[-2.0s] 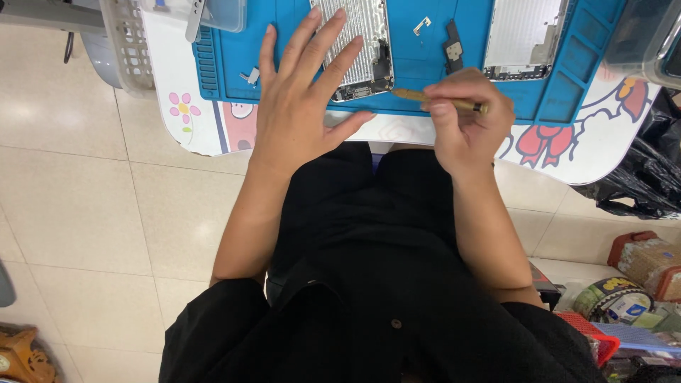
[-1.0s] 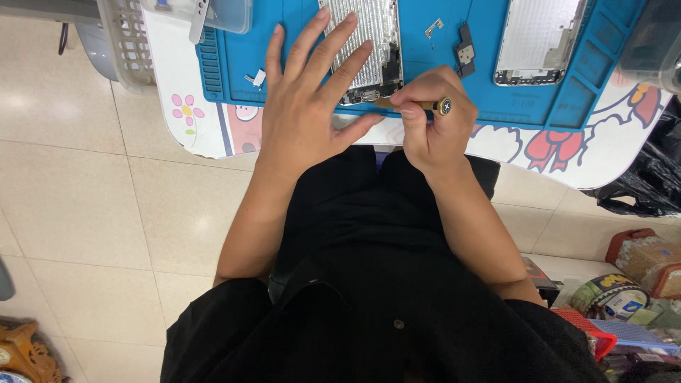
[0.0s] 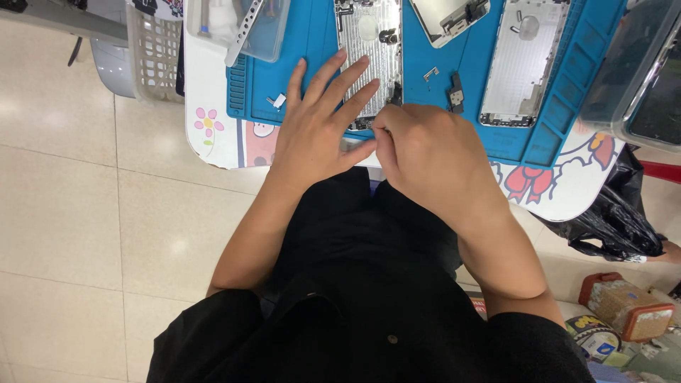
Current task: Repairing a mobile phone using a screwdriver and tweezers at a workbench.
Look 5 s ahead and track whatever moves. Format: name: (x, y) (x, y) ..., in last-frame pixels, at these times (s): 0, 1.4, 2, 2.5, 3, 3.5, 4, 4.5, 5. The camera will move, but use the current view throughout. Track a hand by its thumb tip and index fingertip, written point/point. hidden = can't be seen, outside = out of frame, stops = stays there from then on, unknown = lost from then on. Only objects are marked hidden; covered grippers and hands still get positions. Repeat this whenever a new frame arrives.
gold precision screwdriver: hidden hidden hidden hidden hidden (411, 138) (426, 134) (420, 117) (414, 129)
right hand: (379, 131)/(386, 132) (381, 143)/(339, 96) (387, 139)/(352, 83) (372, 145)/(361, 87) (391, 141)/(359, 106) (403, 143)/(392, 106) (418, 138)/(423, 105) (422, 115)/(427, 106) (418, 130)/(424, 116)

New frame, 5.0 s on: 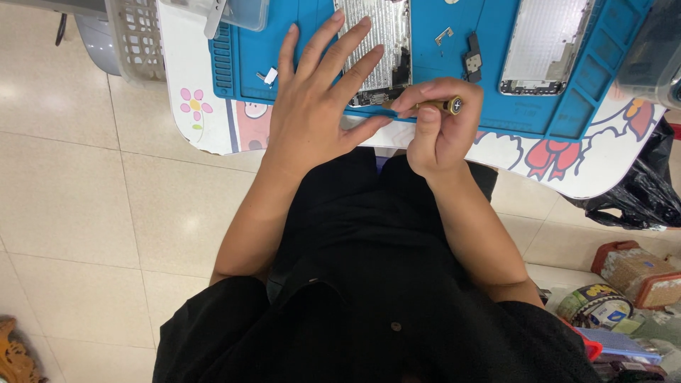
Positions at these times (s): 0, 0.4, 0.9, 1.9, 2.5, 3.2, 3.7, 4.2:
gold precision screwdriver: (421, 105) (419, 106) (422, 107) (440, 90) (545, 93) (532, 91) (528, 91) (525, 90)
left hand: (390, 126)/(380, 55) (389, 126)/(380, 55) (389, 126)/(380, 56) (382, 104)/(378, 94) (397, 103)/(391, 101) (431, 58)/(435, 50) (421, 57)/(427, 38) (440, 103)/(424, 51)
right hand: (426, 107)/(432, 90) (421, 108)/(428, 91) (426, 110)/(432, 92) (463, 91)/(465, 73) (579, 96)/(576, 84) (568, 91)/(560, 80) (566, 89)/(558, 80) (561, 90)/(552, 79)

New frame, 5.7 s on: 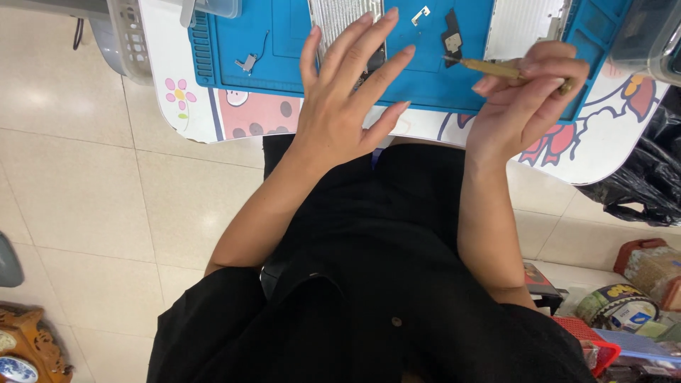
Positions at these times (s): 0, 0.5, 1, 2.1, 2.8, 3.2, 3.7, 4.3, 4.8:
gold precision screwdriver: (510, 72) (494, 89) (379, 79) (374, 82) (360, 74) (338, 80) hidden hidden hidden
left hand: (402, 105)/(407, 52) (346, 107)/(335, 37) (352, 106)/(332, 32) (350, 106)/(332, 30) (347, 107)/(331, 36) (342, 102)/(333, 38) (355, 110)/(333, 56) (346, 107)/(338, 48) (356, 109)/(337, 52)
right hand: (551, 76)/(536, 69) (541, 85)/(520, 79) (392, 83)/(379, 77) (373, 84)/(367, 81) (349, 77)/(352, 75) (322, 83)/(341, 82) (308, 83)/(294, 44) (295, 76)/(293, 64) (335, 92)/(303, 76)

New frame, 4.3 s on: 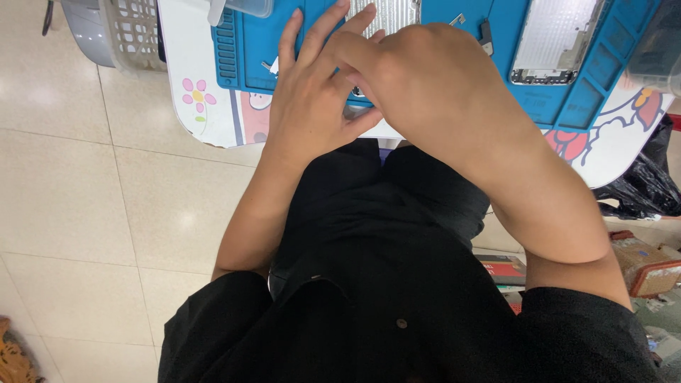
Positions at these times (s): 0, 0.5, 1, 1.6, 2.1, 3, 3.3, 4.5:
gold precision screwdriver: hidden hidden hidden (400, 86) (416, 88) (439, 83) (427, 85) (423, 91)
left hand: (383, 105)/(383, 43) (394, 108)/(380, 48) (385, 105)/(382, 44) (391, 105)/(378, 47) (395, 106)/(382, 34) (398, 106)/(384, 29) (396, 106)/(384, 28) (392, 106)/(383, 27)
right hand: (353, 75)/(354, 61) (398, 93)/(369, 75) (384, 97)/(368, 71) (397, 96)/(381, 59) (397, 90)/(411, 80) (452, 81)/(437, 73) (431, 80)/(422, 74) (416, 82)/(416, 81)

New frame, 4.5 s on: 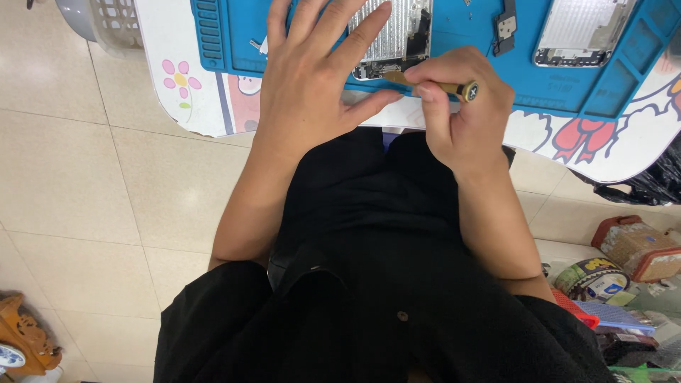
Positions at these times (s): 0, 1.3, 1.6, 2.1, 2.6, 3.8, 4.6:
gold precision screwdriver: (428, 85) hidden hidden hidden (413, 76) (512, 64) (509, 65)
left hand: (393, 99)/(383, 8) (383, 92)/(370, 44) (385, 91)/(371, 44) (382, 93)/(372, 41) (392, 98)/(383, 17) (438, 101)/(441, 30) (451, 103)/(466, 36)
right hand: (420, 74)/(420, 73) (395, 80)/(367, 49) (385, 75)/(378, 25) (388, 70)/(381, 31) (409, 77)/(386, 44) (506, 50)/(536, 43) (499, 52)/(529, 45)

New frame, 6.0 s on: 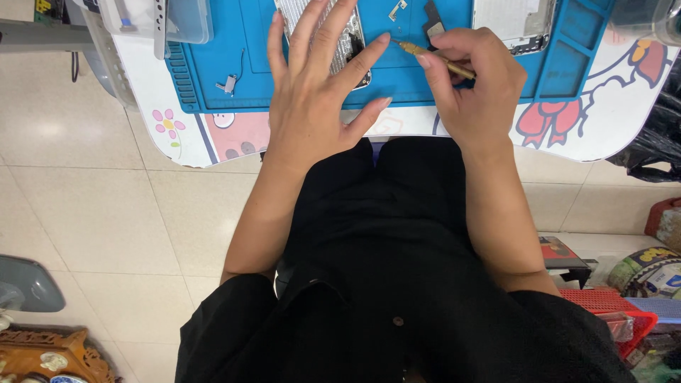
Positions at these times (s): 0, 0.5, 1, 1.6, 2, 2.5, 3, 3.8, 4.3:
gold precision screwdriver: (436, 60) (446, 54) (450, 52) (449, 53) (456, 54) (490, 53) (472, 54) (445, 66) (439, 67)
left hand: (390, 102)/(388, 47) (383, 102)/(383, 47) (385, 104)/(379, 40) (380, 101)/(374, 41) (373, 94)/(368, 42) (377, 90)/(373, 45) (386, 95)/(382, 40) (383, 101)/(381, 50) (384, 102)/(387, 60)
right hand: (421, 52)/(443, 47) (437, 45)/(461, 38) (445, 41)/(470, 31) (445, 43)/(467, 39) (457, 39)/(472, 38) (499, 50)/(497, 47) (480, 49)/(470, 45) (441, 66)/(444, 55) (427, 69)/(435, 53)

